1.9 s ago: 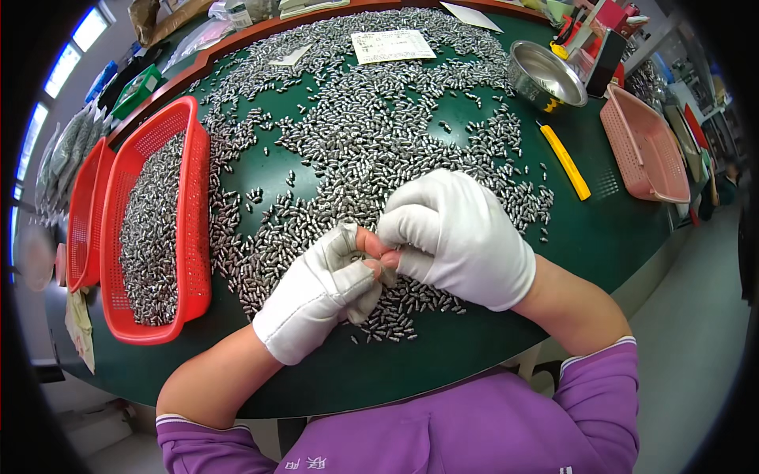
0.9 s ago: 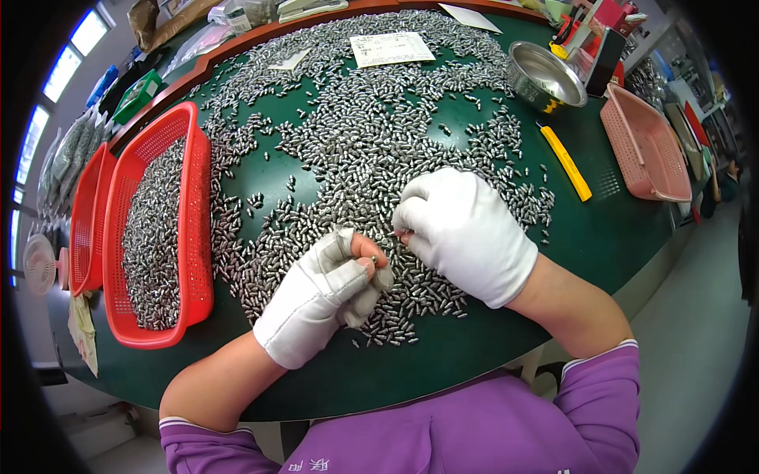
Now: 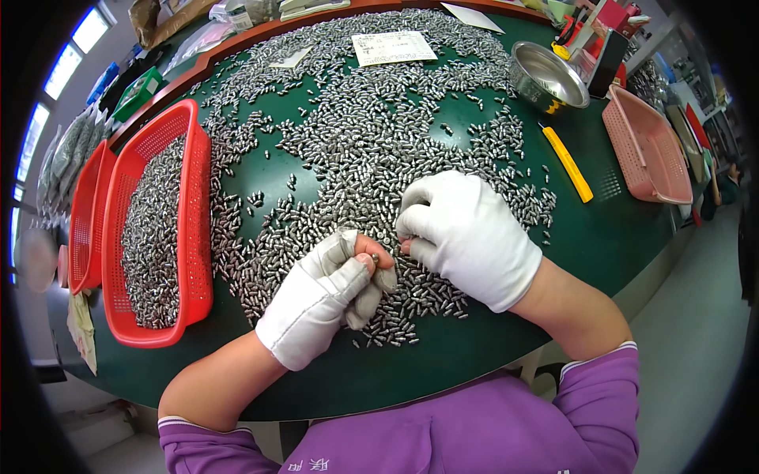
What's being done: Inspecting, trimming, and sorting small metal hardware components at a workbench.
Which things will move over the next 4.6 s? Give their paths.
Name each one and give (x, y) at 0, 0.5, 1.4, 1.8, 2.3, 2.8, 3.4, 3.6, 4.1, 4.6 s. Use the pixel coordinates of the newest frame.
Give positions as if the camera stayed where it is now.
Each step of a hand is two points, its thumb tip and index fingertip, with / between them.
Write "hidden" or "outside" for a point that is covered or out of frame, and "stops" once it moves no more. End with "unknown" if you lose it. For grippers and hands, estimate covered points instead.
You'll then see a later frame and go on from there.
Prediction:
small silver metal piece: hidden hidden hidden hidden hidden (393, 250) (380, 263) (377, 262) (375, 263) hidden
left hand: (376, 252)/(381, 263) (380, 261)/(377, 258) (362, 244)/(374, 250) (371, 252)/(379, 253) (373, 255)/(385, 264) (373, 252)/(382, 255) (376, 261)/(386, 265) (372, 257)/(384, 265) (381, 263)/(376, 264) (381, 266)/(387, 265)
right hand: (409, 247)/(411, 233) (420, 243)/(419, 232) (417, 240)/(423, 237) (407, 239)/(409, 226) (409, 261)/(402, 248) (409, 248)/(409, 235) (426, 242)/(423, 221) (426, 239)/(428, 227) (432, 235)/(437, 225) (397, 264)/(391, 250)

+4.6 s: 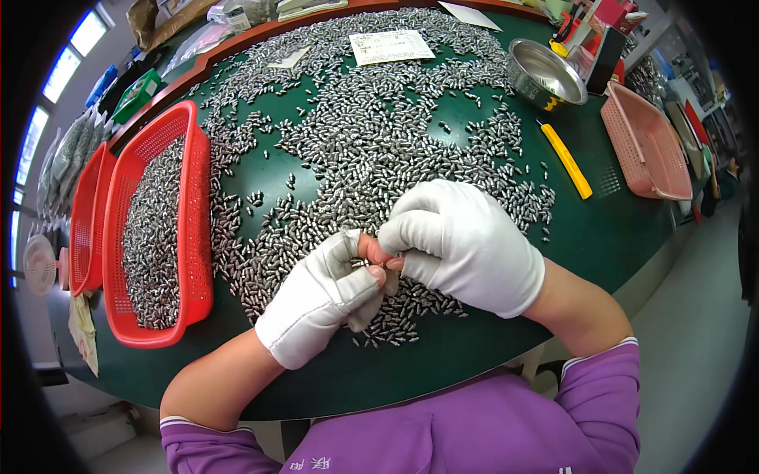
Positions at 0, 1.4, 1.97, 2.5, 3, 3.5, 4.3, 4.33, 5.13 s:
left hand: (380, 263)/(386, 262) (381, 270)/(374, 269) (384, 268)/(376, 259) (376, 259)/(377, 256) (379, 260)/(380, 262) (381, 248)/(382, 243) (163, 150)/(163, 150) (163, 157)/(163, 156) (403, 337)/(410, 340)
right hand: (396, 260)/(390, 247) (402, 251)/(403, 241) (446, 193)/(449, 183) (446, 226)/(447, 214) (387, 257)/(392, 252) (393, 249)/(389, 242) (406, 185)/(398, 176) (408, 181)/(401, 171) (581, 178)/(583, 170)

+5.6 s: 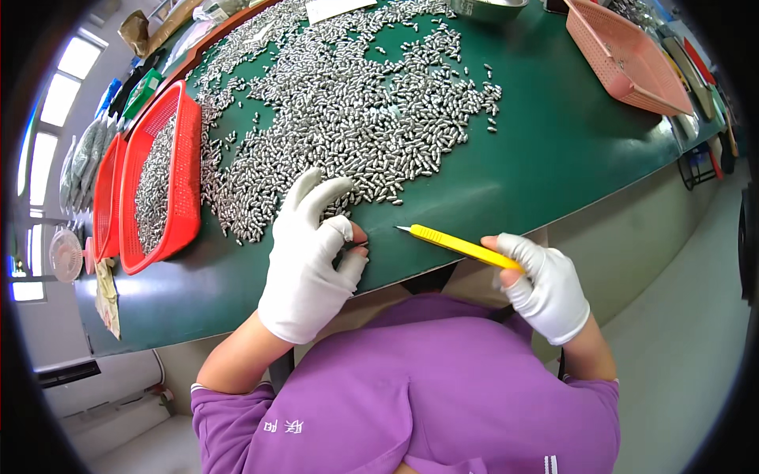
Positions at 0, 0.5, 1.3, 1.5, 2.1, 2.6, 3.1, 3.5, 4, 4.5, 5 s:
yellow utility knife: (465, 248) (429, 268) (423, 271) (454, 239) (515, 88) stops
left hand: (352, 251)/(351, 241) (341, 251)/(342, 247) (344, 247)/(342, 245) (335, 240)/(338, 232) (277, 175)/(279, 163) (286, 189)/(306, 176) (307, 192)/(320, 196) (293, 177)/(312, 196) (311, 201)/(317, 202) (295, 183)/(306, 195) (288, 179)/(308, 184)
right hand: (495, 273)/(489, 242) (468, 303)/(437, 268) (467, 315)/(431, 272) (493, 272)/(463, 225) (437, 145)/(435, 137) (319, 144)/(325, 133) (348, 148)/(327, 120) (378, 131)/(373, 121) (319, 198)/(304, 186) (366, 145)/(361, 135) (337, 142)/(316, 130)

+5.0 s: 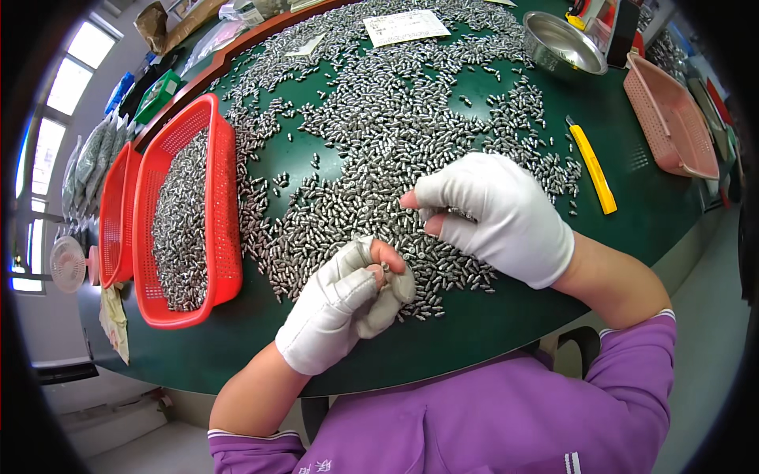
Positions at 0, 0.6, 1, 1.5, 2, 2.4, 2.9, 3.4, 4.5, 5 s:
left hand: (384, 265)/(396, 263) (395, 274)/(390, 273) (393, 270)/(376, 271) (391, 270)/(399, 267) (400, 281)/(396, 281) (377, 268)/(380, 270) (366, 258)/(374, 259) (380, 268)/(392, 260) (390, 268)/(401, 276) (386, 267)/(403, 267)
right hand: (432, 218)/(414, 204) (442, 217)/(433, 191) (433, 217)/(438, 204) (419, 267)/(404, 254) (404, 283)/(368, 274) (407, 271)/(414, 260) (431, 254)/(436, 247) (421, 249)/(426, 228) (436, 225)/(431, 208) (419, 269)/(423, 248)

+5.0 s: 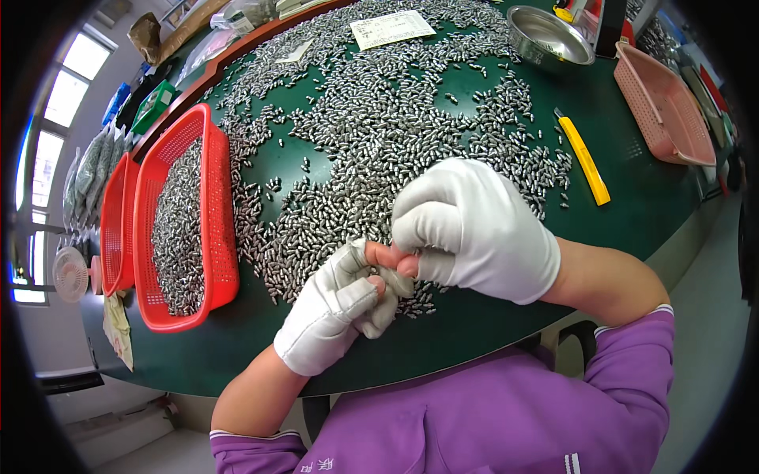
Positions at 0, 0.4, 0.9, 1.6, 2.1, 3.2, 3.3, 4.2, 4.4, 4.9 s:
left hand: (375, 266)/(393, 266) (384, 277)/(384, 274) (375, 273)/(379, 272) (381, 275)/(393, 274) (393, 282)/(395, 283) (372, 260)/(377, 263) (369, 258)/(374, 261) (382, 272)/(387, 262) (376, 267)/(381, 269) (363, 254)/(380, 265)
right hand: (407, 267)/(410, 246) (405, 282)/(404, 262) (420, 217)/(420, 197) (400, 268)/(406, 248) (407, 289)/(407, 270) (438, 197)/(445, 190) (437, 197)/(444, 188) (398, 273)/(388, 262) (413, 226)/(408, 213) (429, 221)/(429, 210)

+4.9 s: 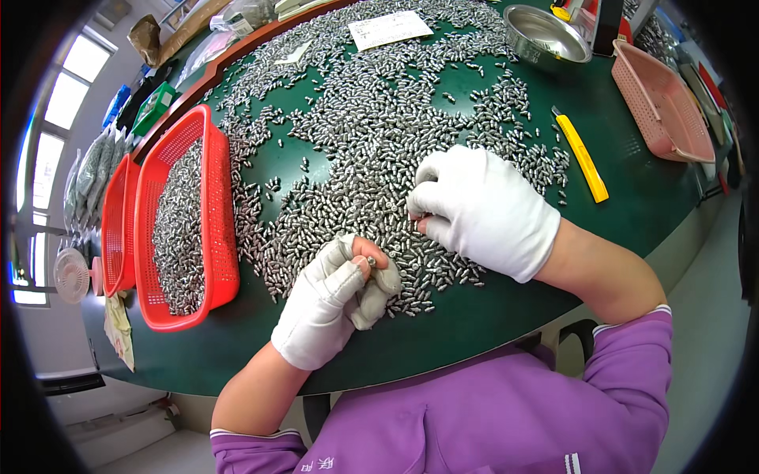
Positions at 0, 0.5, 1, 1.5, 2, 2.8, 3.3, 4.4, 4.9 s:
left hand: (361, 252)/(379, 264) (361, 259)/(370, 257) (373, 271)/(384, 260) (377, 262)/(383, 267) (368, 256)/(388, 270) (361, 265)/(376, 252) (377, 262)/(387, 265) (357, 256)/(373, 247) (361, 259)/(377, 250)
right hand: (427, 220)/(427, 208) (417, 229)/(412, 217) (401, 249)/(398, 238) (416, 230)/(411, 217) (410, 238)/(413, 227) (400, 239)/(404, 230) (396, 257)/(391, 240) (420, 231)/(416, 222) (419, 227)/(421, 218)

